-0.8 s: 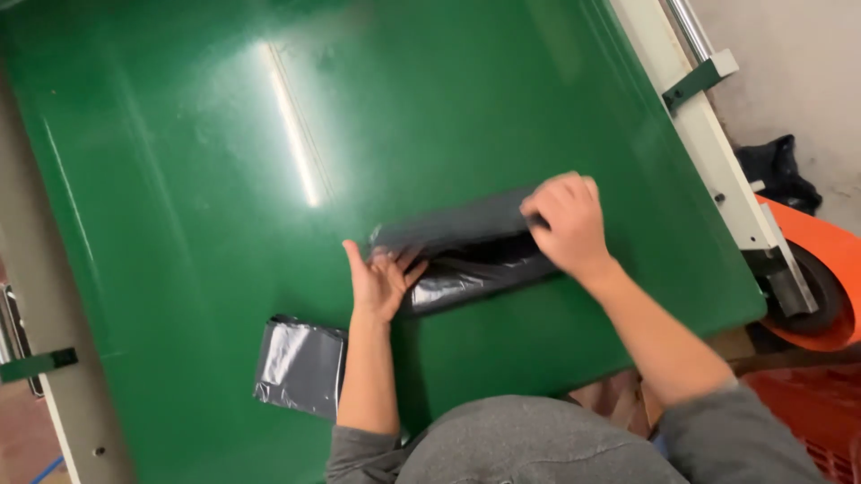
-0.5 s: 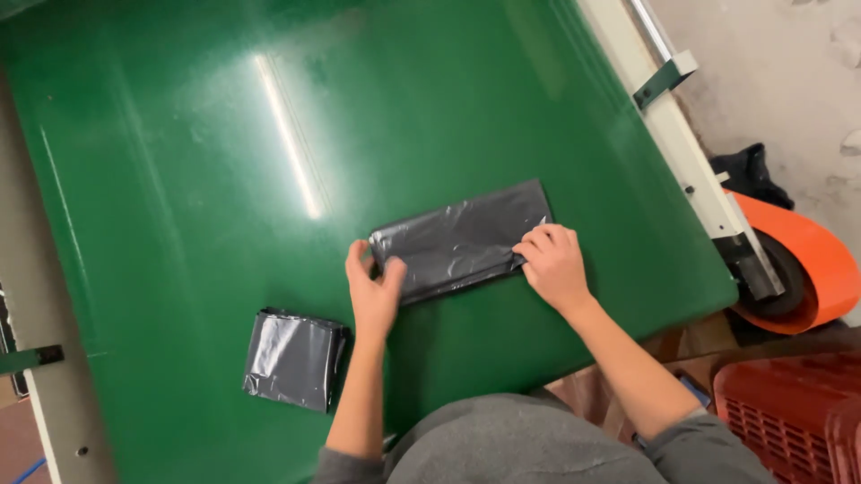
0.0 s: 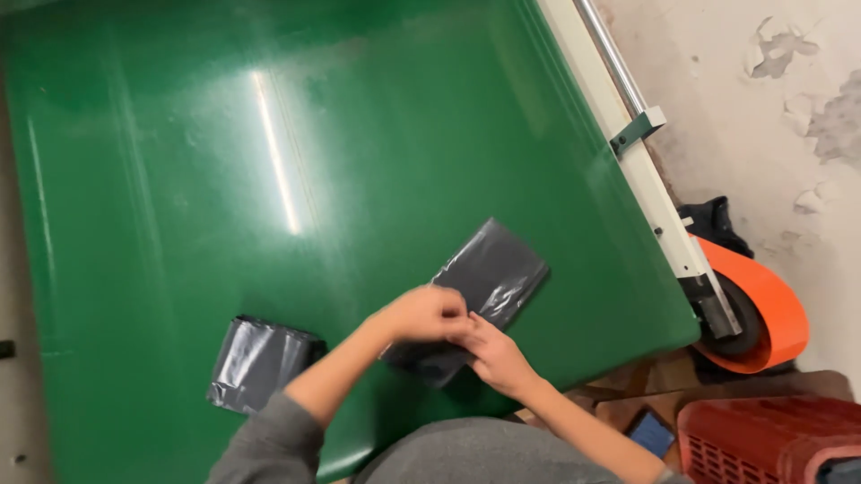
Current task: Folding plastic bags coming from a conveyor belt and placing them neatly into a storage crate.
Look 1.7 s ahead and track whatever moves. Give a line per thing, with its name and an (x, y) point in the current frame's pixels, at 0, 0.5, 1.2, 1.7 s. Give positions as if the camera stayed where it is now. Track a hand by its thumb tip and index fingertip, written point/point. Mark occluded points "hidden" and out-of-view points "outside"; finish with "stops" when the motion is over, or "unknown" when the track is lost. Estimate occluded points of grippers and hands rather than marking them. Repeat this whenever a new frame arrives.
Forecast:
dark gray plastic bag: (468, 298) (507, 302) (297, 340) (274, 373)
left hand: (460, 322)/(456, 323) (478, 281)/(459, 272) (257, 333)/(239, 331) (259, 340)/(241, 336)
right hand: (469, 357)/(453, 332) (529, 321)/(519, 318) (325, 361)/(336, 336) (294, 403)/(312, 348)

